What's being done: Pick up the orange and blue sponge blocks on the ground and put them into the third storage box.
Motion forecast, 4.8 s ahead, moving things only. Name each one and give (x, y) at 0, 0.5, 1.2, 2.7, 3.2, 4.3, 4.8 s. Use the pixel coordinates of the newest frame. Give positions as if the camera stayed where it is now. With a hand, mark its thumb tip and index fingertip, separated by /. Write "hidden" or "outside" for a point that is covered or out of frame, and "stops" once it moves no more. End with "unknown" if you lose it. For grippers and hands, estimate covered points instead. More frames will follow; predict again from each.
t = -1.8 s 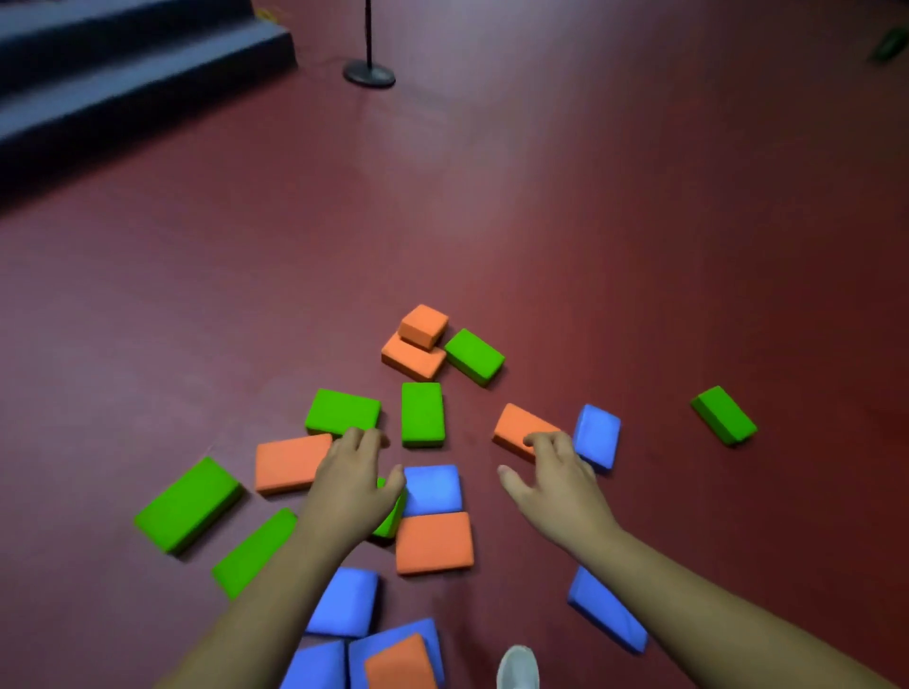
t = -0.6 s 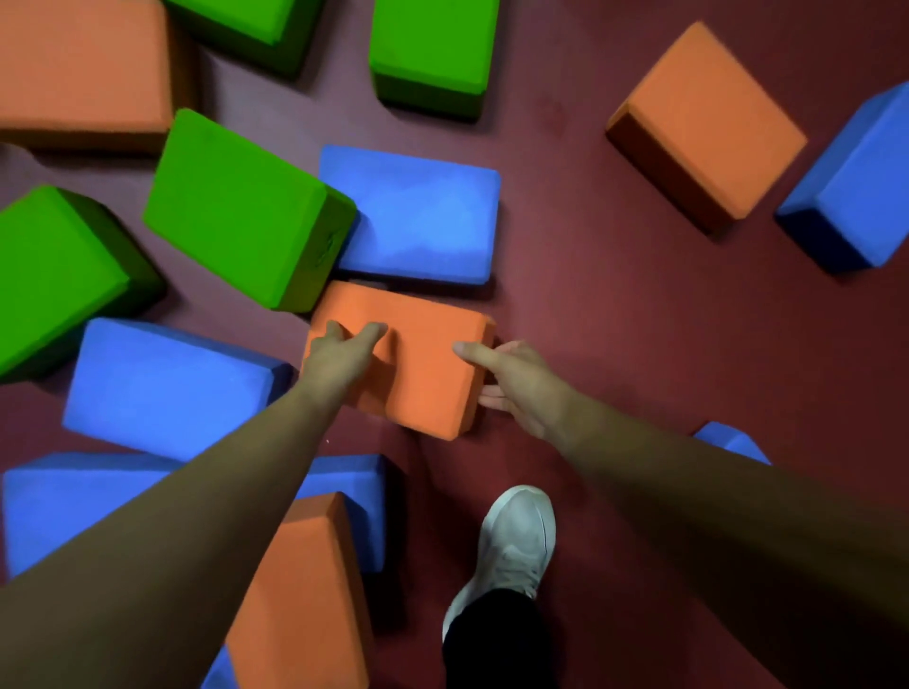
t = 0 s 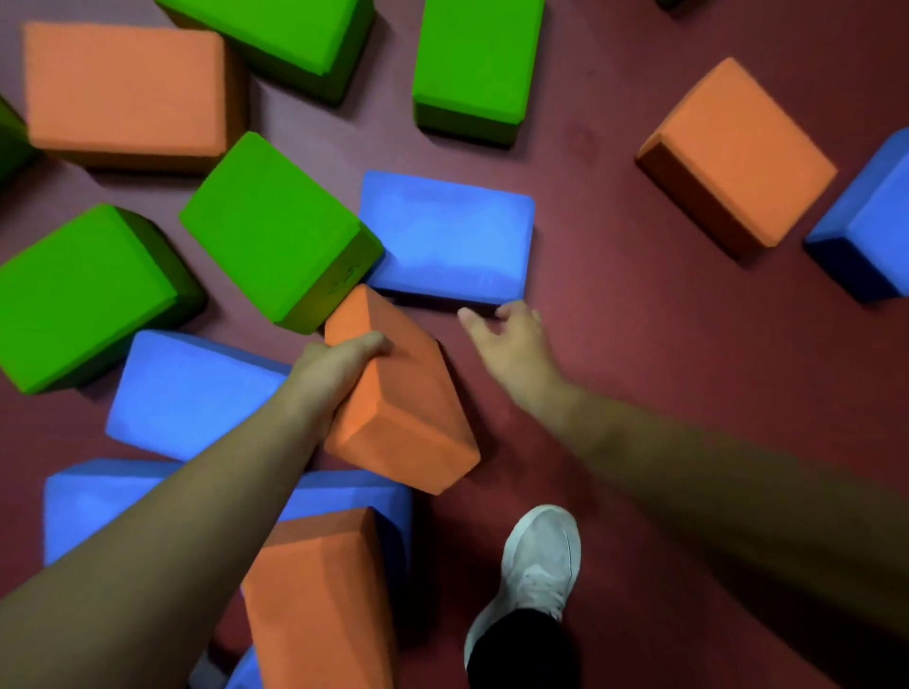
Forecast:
right hand: (459, 314)/(494, 315) (477, 288)/(525, 288) unknown

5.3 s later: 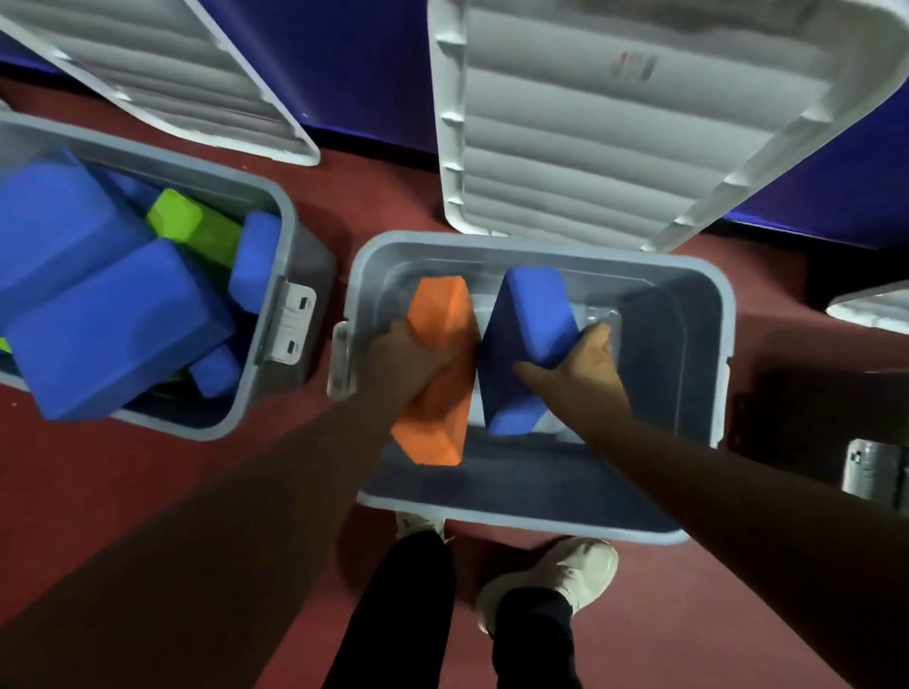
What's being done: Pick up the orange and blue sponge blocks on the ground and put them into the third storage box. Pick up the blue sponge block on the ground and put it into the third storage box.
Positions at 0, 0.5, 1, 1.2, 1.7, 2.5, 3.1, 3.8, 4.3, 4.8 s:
orange sponge block: (439, 369) (435, 350) (432, 339) stops
blue sponge block: (527, 348) (480, 363) stops
left hand: (467, 343)/(418, 337) (426, 354)/(433, 342) outside unknown
right hand: (517, 365)/(573, 350) (467, 386)/(500, 353) outside unknown

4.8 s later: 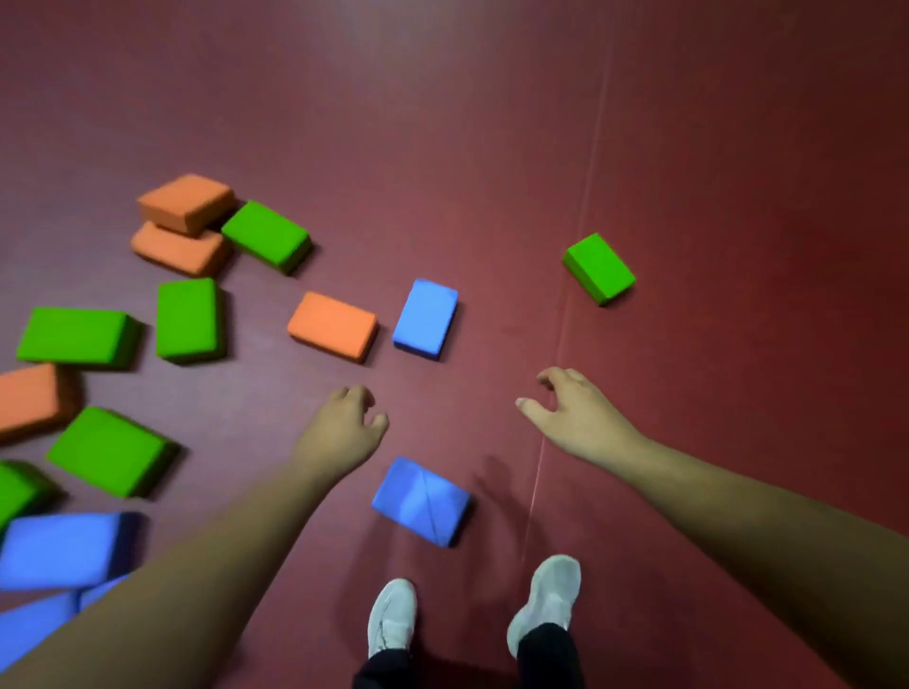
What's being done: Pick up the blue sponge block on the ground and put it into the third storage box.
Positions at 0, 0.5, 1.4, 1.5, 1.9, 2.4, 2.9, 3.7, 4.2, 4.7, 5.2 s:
blue sponge block: (422, 500) (423, 498) (411, 334) (396, 318) (384, 293) (364, 271) outside outside hidden hidden hidden
blue sponge block: (426, 317) (426, 317) (426, 317) (426, 317) (430, 312) (424, 284) outside outside hidden hidden hidden
left hand: (379, 415)/(369, 409) (392, 495)/(377, 513) (397, 307)/(382, 326) (394, 301)/(361, 309) (393, 313)/(370, 288) (376, 272)/(343, 254) outside unknown
right hand: (516, 402)/(537, 386) (440, 471)/(449, 463) (456, 344)/(438, 317) (448, 334)/(442, 319) (414, 322)/(429, 333) (425, 286)/(458, 285) outside outside unknown

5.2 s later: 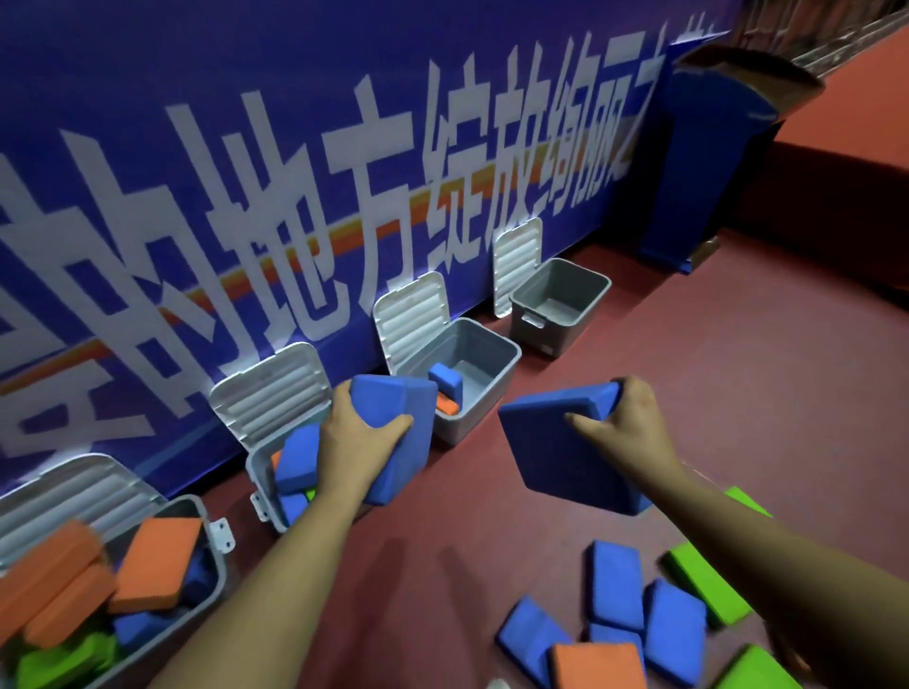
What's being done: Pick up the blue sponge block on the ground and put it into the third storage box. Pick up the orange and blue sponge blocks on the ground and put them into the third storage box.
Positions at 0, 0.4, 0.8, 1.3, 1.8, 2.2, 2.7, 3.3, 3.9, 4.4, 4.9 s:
blue sponge block: (393, 435) (388, 313) (448, 223) (462, 232) (465, 306) (466, 350) (455, 363) stops
blue sponge block: (571, 446) (500, 297) (522, 234) (516, 221) (493, 286) (479, 331) (470, 347) stops
left hand: (406, 415)/(360, 381) (396, 293)/(363, 278) (456, 208)/(434, 196) (468, 219)/(446, 214) (468, 287)/(448, 295) (469, 334)/(452, 343) (452, 338)/(443, 345) (402, 161)/(395, 171) (401, 135)/(382, 153) (534, 199)/(529, 224) (723, 418)/(728, 468)
right hand: (570, 416)/(604, 393) (498, 275)/(520, 263) (523, 216)/(541, 208) (514, 209)/(522, 202) (488, 277)/(494, 272) (471, 321)/(472, 318) (468, 322)/(471, 320) (453, 164)/(456, 164) (435, 125)/(426, 123) (466, 186)/(440, 190) (599, 373)/(560, 384)

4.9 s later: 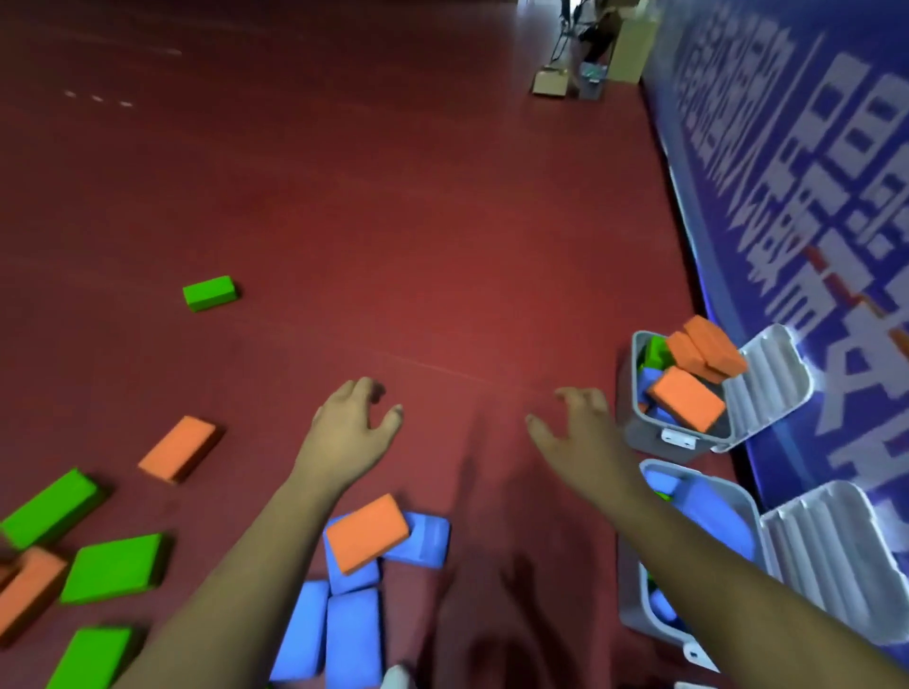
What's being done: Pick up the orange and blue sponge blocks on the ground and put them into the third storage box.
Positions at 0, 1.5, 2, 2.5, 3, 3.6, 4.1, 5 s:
orange sponge block: (366, 533) (374, 528) (374, 524) (370, 449) (431, 333) (737, 531) outside outside
blue sponge block: (419, 540) (420, 535) (419, 532) (441, 447) (544, 368) outside hidden outside
left hand: (400, 406)/(382, 400) (374, 520)/(345, 527) (386, 523)/(357, 525) (381, 449)/(348, 445) (441, 341)/(397, 319) (763, 574)/(690, 476) outside outside
right hand: (528, 421)/(553, 399) (409, 514)/(416, 525) (421, 535)/(445, 534) (441, 454)/(471, 433) (547, 378)/(614, 362) outside unknown

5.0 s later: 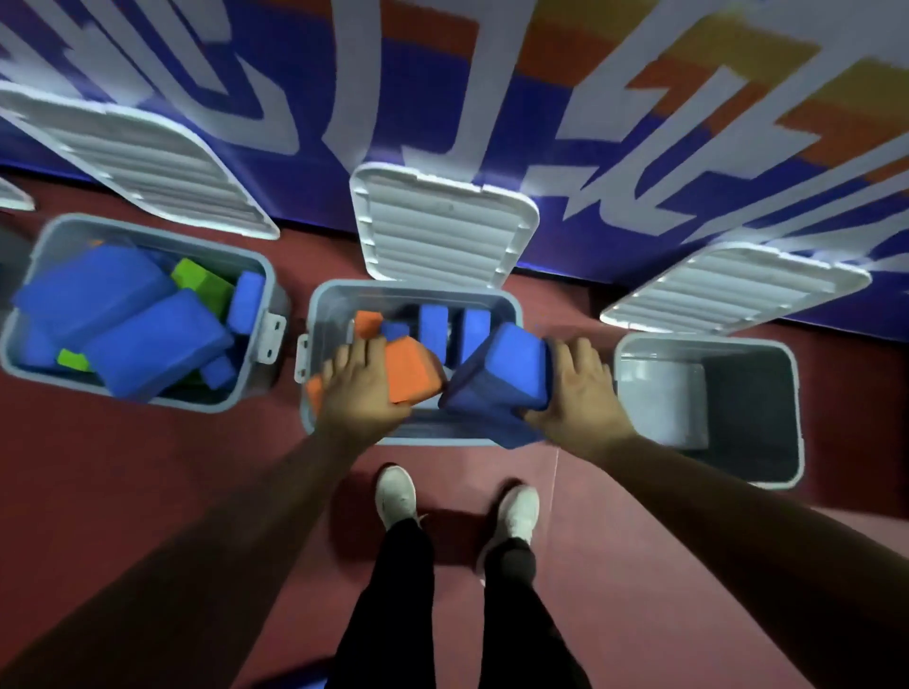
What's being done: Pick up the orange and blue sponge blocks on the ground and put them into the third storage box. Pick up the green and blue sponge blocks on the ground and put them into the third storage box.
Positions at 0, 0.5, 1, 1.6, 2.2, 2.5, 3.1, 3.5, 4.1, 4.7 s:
orange sponge block: (391, 374) (407, 401) (414, 402) (410, 405) (410, 405) (410, 405) hidden hidden hidden hidden
blue sponge block: (497, 384) (466, 400) (469, 393) (471, 401) (471, 401) (471, 401) hidden hidden hidden hidden
left hand: (414, 401)/(381, 351) (399, 427)/(407, 389) (416, 402)/(401, 384) (330, 45)/(294, 39) unknown
right hand: (521, 415)/(545, 351) (487, 425)/(481, 378) (483, 405)/(490, 381) (559, 129)/(597, 96) unknown

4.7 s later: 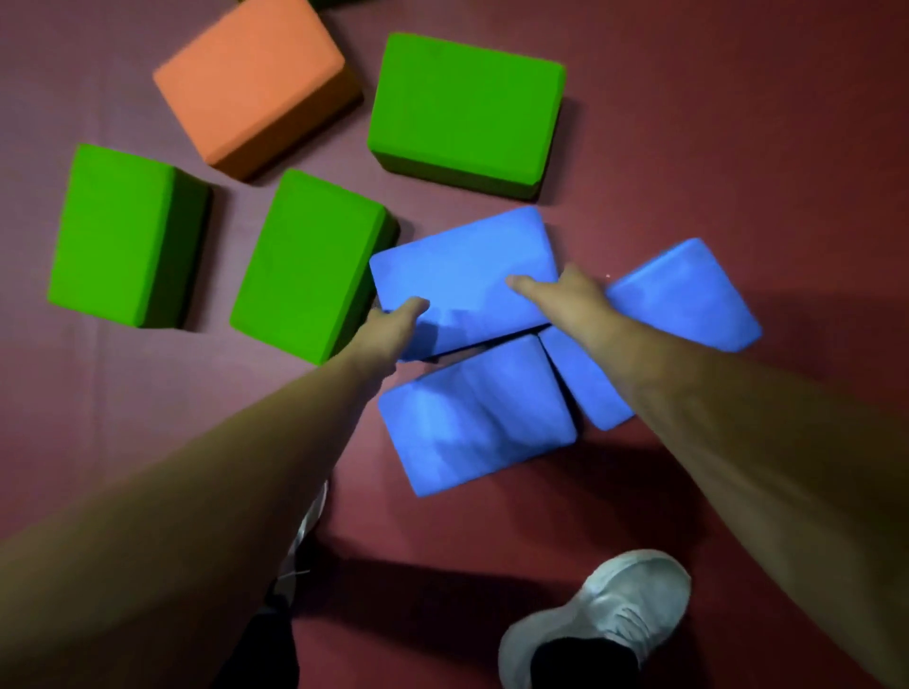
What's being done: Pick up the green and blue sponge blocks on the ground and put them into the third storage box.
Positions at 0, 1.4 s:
blue sponge block: (463, 281) (520, 12)
green sponge block: (311, 266) outside
left hand: (424, 300)/(402, 315) outside
right hand: (496, 273)/(551, 279) outside

